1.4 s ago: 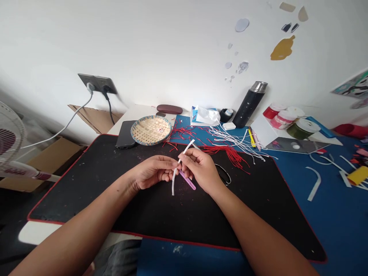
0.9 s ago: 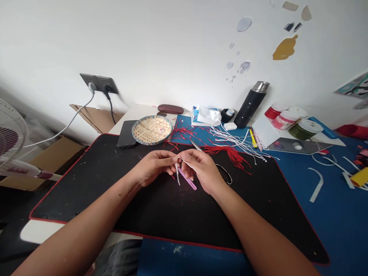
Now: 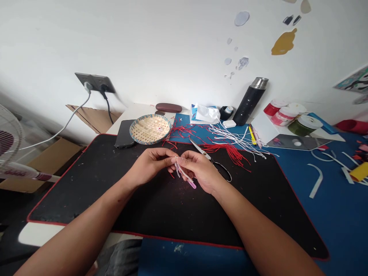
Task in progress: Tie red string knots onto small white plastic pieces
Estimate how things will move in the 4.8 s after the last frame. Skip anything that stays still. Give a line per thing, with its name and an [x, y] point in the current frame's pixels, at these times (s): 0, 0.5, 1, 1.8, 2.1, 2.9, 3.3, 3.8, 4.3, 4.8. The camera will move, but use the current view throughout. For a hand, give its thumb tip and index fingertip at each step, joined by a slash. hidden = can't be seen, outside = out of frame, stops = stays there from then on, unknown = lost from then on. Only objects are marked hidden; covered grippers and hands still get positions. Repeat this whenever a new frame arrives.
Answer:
left hand: [182, 159]/[181, 163] [183, 160]/[181, 164] [182, 160]/[181, 164] [181, 158]/[179, 162] [182, 159]/[181, 162] [179, 156]/[179, 155] [178, 155]/[180, 152] [179, 155]/[178, 152] [180, 156]/[178, 152] [177, 151]/[175, 149]

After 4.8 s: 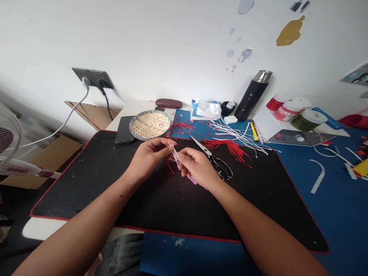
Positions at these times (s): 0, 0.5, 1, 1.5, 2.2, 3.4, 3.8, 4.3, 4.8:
right hand: [175, 153]/[176, 161] [173, 159]/[175, 167] [177, 150]/[176, 165] [175, 154]/[174, 165] [175, 154]/[175, 164] [173, 158]/[173, 167] [173, 157]/[175, 167] [173, 157]/[173, 170] [173, 157]/[173, 170]

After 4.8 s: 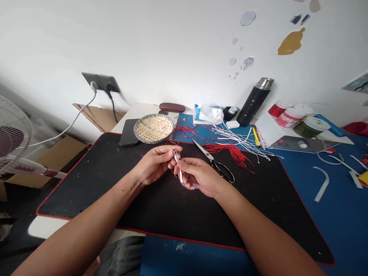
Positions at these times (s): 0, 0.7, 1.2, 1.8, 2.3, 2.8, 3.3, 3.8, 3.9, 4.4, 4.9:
white plastic strip: [179, 166] [178, 170] [180, 165] [178, 159] [179, 158] [180, 159] [181, 160] [181, 160] [180, 161] [181, 165] [178, 168]
left hand: [176, 153]/[180, 150] [179, 154]/[179, 154] [177, 153]/[181, 149] [178, 152]/[180, 151] [179, 154]/[181, 152] [175, 148]/[178, 150] [179, 152]/[178, 157] [180, 152]/[178, 157] [180, 152]/[177, 157] [182, 154]/[180, 158] [184, 155]/[181, 160]
right hand: [176, 161]/[175, 173] [174, 162]/[174, 175] [177, 159]/[176, 171] [174, 160]/[174, 171] [174, 160]/[175, 172] [175, 159]/[174, 171] [176, 161]/[174, 171] [176, 161]/[177, 169] [176, 160]/[176, 166] stops

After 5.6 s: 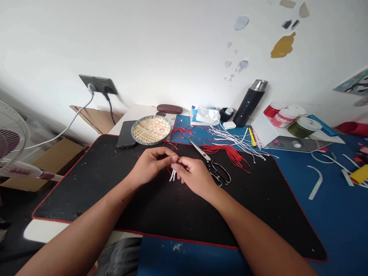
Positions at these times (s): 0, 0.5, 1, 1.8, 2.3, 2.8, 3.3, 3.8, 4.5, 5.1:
white plastic strip: [173, 174] [175, 168] [176, 167] [170, 173] [168, 173] [168, 173] [180, 162] [175, 169] [176, 168] [178, 167]
round woven basket: [151, 130] [154, 128] [164, 121] stops
black smartphone: [126, 134] [126, 134] [134, 129] [133, 126] [129, 129] stops
left hand: [181, 158]/[178, 162] [146, 134]/[144, 131] [146, 133]/[143, 125] [141, 131]/[127, 124] unknown
right hand: [172, 165]/[176, 174] [174, 161]/[175, 171] [174, 162]/[177, 172] [167, 172]/[172, 178] [166, 174]/[171, 179] [167, 175]/[172, 182] [180, 154]/[179, 164] [172, 162]/[179, 174] [173, 161]/[175, 171] [174, 160]/[176, 168]

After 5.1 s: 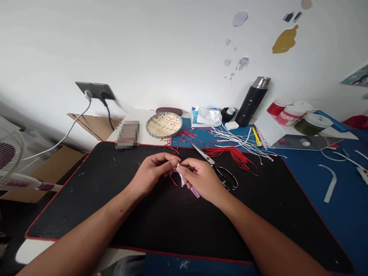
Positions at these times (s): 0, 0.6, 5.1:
left hand: [179, 161]/[179, 161] [179, 162]/[179, 162] [160, 155]/[160, 150]

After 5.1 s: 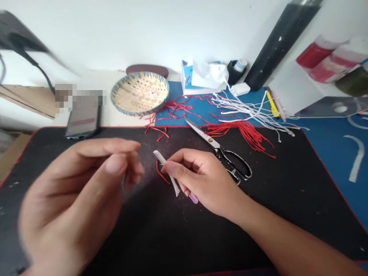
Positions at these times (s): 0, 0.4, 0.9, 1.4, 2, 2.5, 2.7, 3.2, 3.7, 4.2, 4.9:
white plastic strip: [167, 171] [173, 164] [168, 179] [165, 168] [166, 179] [166, 188] [167, 183] [165, 184] [168, 188] [167, 187] [168, 183]
left hand: [123, 157]/[121, 145] [149, 150]/[159, 140] [164, 163]/[166, 157] [162, 158]/[164, 155] [160, 160]/[162, 159] [154, 167]/[158, 163] [154, 166]/[158, 159] [149, 166]/[155, 160] [158, 169]/[161, 163] [156, 168]/[161, 163] [159, 167]/[167, 157]
right hand: [158, 164]/[166, 177] [165, 159]/[174, 168] [158, 173]/[166, 178] [163, 173]/[167, 177] [161, 174]/[165, 183] [157, 180]/[162, 190] [158, 174]/[162, 185] [158, 176]/[165, 187] [155, 179]/[163, 190] [156, 174]/[159, 190] [158, 172]/[164, 187]

